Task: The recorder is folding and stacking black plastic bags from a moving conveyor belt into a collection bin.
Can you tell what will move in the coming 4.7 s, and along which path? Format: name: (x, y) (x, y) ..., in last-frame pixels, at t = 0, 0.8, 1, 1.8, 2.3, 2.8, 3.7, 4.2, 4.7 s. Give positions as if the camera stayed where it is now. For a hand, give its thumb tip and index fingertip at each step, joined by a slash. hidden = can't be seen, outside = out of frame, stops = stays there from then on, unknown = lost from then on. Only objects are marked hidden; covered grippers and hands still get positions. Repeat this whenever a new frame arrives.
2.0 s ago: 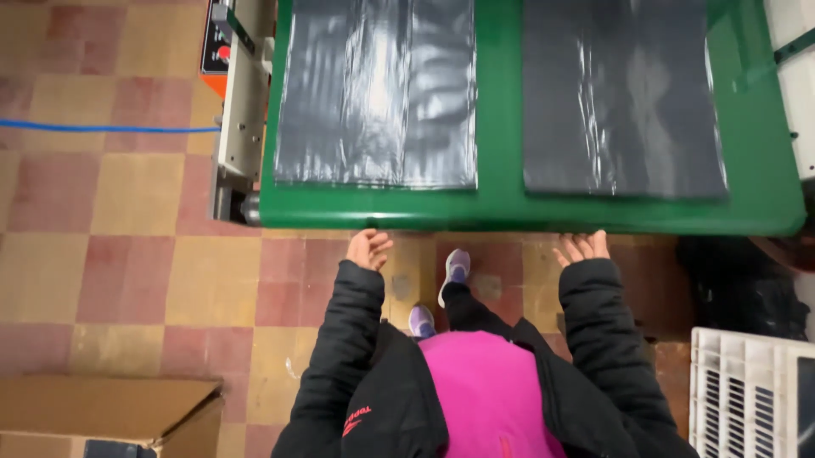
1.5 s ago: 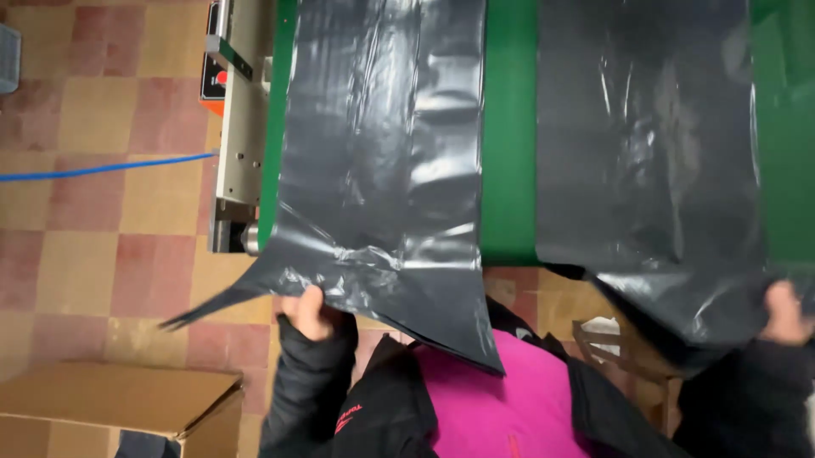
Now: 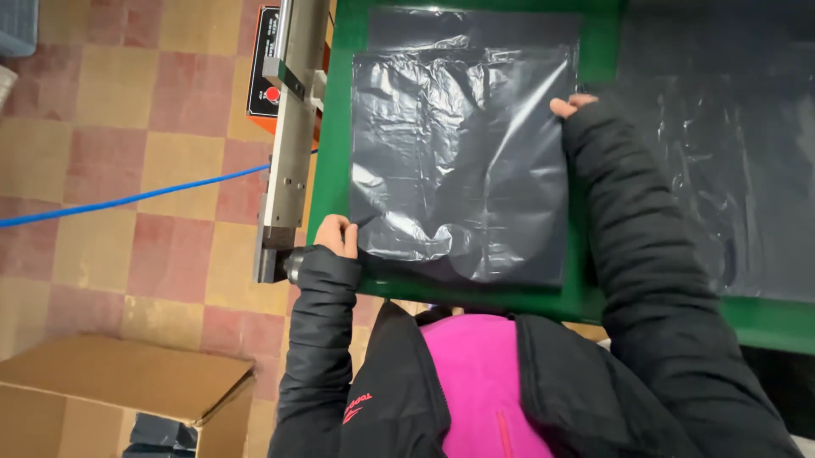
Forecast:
black plastic bag bundle: (461, 159) (467, 158) (487, 154) (465, 170) (464, 199) (428, 191) (361, 208) stops
black plastic bag bundle: (726, 165) (726, 165) (726, 165) (726, 165) (726, 165) (709, 101) (561, 49) (571, 24) (639, 18)
left hand: (356, 227)/(349, 228) (445, 159)/(438, 134) (426, 76)/(440, 78) (387, 253)/(390, 239) (407, 222)/(419, 214) (489, 186)/(469, 165) (408, 32)/(396, 8) (562, 84)/(552, 59) (481, 41)/(532, 45)

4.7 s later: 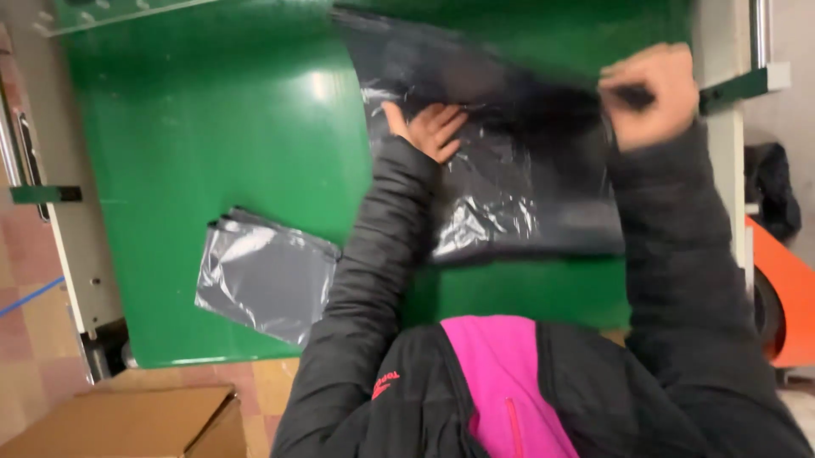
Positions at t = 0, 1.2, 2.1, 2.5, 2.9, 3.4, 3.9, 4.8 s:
black plastic bag bundle: (267, 277) (267, 277) (267, 277) (387, 176) (393, 182) (492, 296) outside hidden
black plastic bag bundle: (509, 146) (549, 215) (495, 227) (419, 178) (411, 189) (570, 336) outside outside
left hand: (388, 100)/(444, 101) (480, 186)/(485, 206) (403, 234)/(384, 212) (357, 153)/(330, 145) (355, 164)/(329, 147) (540, 319)/(564, 330) (690, 433)/(681, 432) (552, 353)/(551, 346)
right hand: (606, 98)/(611, 83) (538, 292)/(533, 268) (544, 252)/(560, 226) (467, 200)/(477, 176) (445, 198)/(481, 161) (571, 333)/(597, 304) outside outside

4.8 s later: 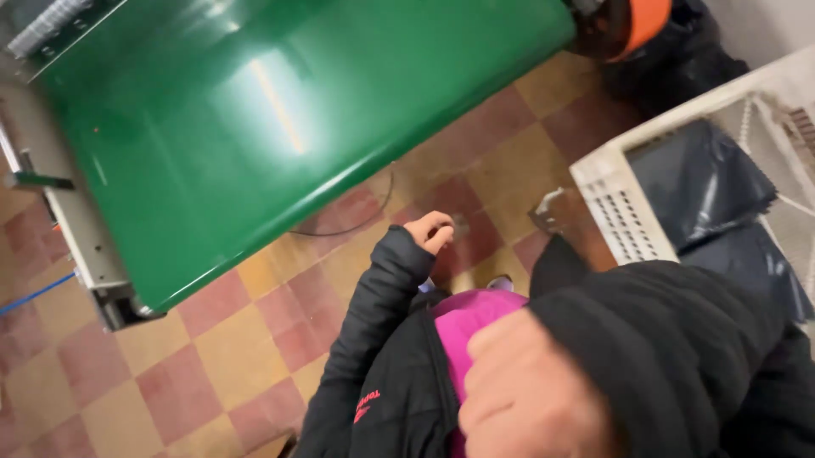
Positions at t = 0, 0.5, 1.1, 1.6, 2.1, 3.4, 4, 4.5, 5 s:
black plastic bag bundle: hidden hidden (209, 113) (255, 151) (261, 109) (259, 101) (268, 128) (226, 122) (295, 119)
black plastic bag bundle: hidden hidden outside (491, 40) outside outside stops
left hand: (450, 233)/(451, 229) (361, 240)/(363, 237) (323, 257)/(326, 255) (304, 286)/(293, 271) (156, 58)/(153, 42) (245, 100)/(216, 73) (123, 117)/(184, 104) (182, 212)/(143, 189) (246, 176)/(253, 171)
right hand: outside/(544, 430) outside/(454, 440) (501, 138)/(491, 151) (595, 120)/(562, 128) outside outside (262, 18)/(246, 12) (314, 123)/(288, 116) (330, 187)/(311, 184)

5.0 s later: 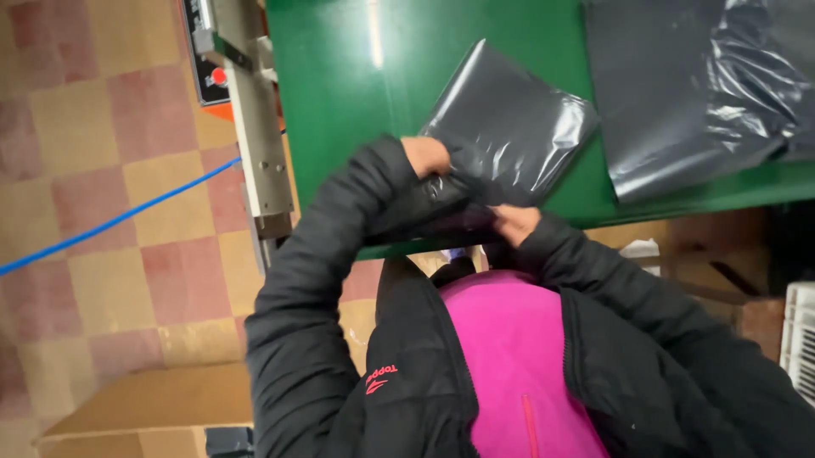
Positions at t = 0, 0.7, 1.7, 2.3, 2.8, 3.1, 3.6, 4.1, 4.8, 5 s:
black plastic bag bundle: (497, 140) (428, 162) (386, 165) stops
black plastic bag bundle: (700, 89) (649, 101) (631, 52) (600, 42) (606, 32) (631, 14) (682, 1) (653, 63) (792, 71) (812, 55)
left hand: (440, 179)/(446, 176) (481, 211)/(457, 199) (529, 72)/(511, 52) outside outside outside (584, 109)/(590, 62) (618, 19)/(609, 71) (746, 31)/(746, 23) (700, 49)/(699, 32)
right hand: (495, 220)/(480, 209) (744, 199)/(771, 191) (779, 93)/(765, 76) outside outside (769, 5)/outside (714, 93)/(714, 49) (672, 140)/(669, 135) (759, 159)/(784, 137) (742, 117)/(773, 98)

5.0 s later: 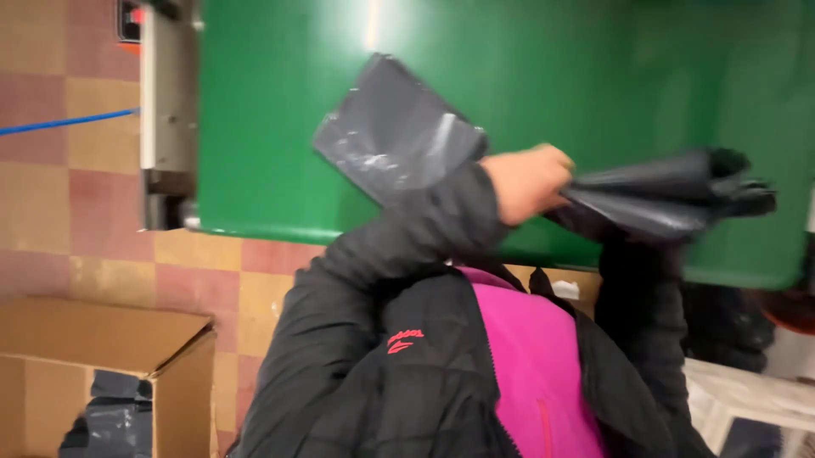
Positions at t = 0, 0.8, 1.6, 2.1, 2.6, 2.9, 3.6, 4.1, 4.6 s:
black plastic bag bundle: (397, 134) (380, 106) outside outside hidden hidden hidden hidden hidden
black plastic bag bundle: (662, 197) (429, 137) (738, 383) outside outside outside hidden hidden hidden
left hand: (560, 195)/(559, 178) (377, 112)/(344, 100) (775, 380)/outside (793, 407)/outside (666, 325)/(683, 316) (605, 298)/(611, 286) (493, 238)/(490, 237) (469, 230)/(471, 229) (522, 187)/(519, 169)
right hand: (621, 221)/(645, 208) (460, 147)/(482, 122) (734, 412)/(798, 370) outside outside outside (709, 240)/(676, 235) (715, 254)/(679, 250) outside

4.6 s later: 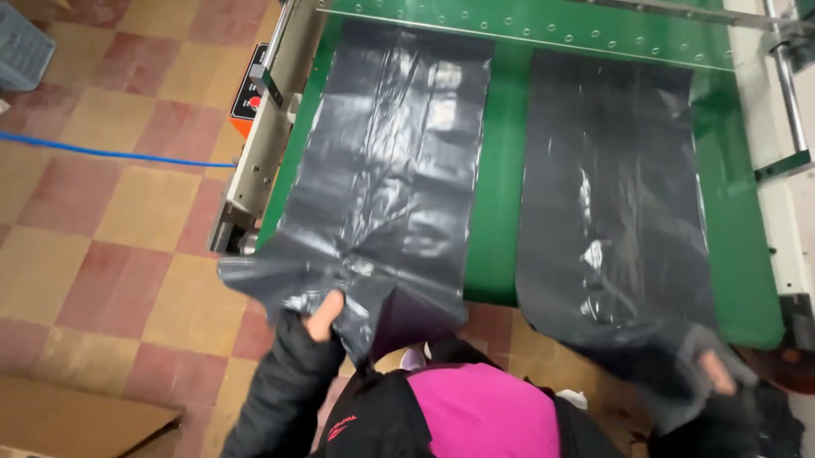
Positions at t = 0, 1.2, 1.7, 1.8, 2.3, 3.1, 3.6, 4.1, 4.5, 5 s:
black plastic bag bundle: (382, 197) (391, 158) (385, 171) (395, 190) (321, 158) (326, 211) (365, 237) (310, 200) stops
black plastic bag bundle: (614, 216) (639, 232) (639, 232) (639, 232) (639, 232) (639, 232) (639, 232) (500, 184) (472, 188) (436, 178)
left hand: (336, 291)/(346, 275) (307, 260)/(295, 255) (427, 201)/(418, 164) (432, 204)/(424, 170) (265, 163)/(312, 166) (349, 338)/(354, 326) (325, 249)/(318, 257) (430, 307)/(408, 294) (379, 177)/(362, 151) (337, 154)/(335, 145)
right hand: (711, 365)/(663, 347) (496, 306)/(506, 286) (483, 136)/(493, 95) (485, 144)/(498, 106) (457, 216)/(439, 204) (377, 314)/(359, 288) (441, 289)/(433, 297) (625, 264)/(657, 253) (574, 209)/(571, 191) (505, 145)/(495, 135)

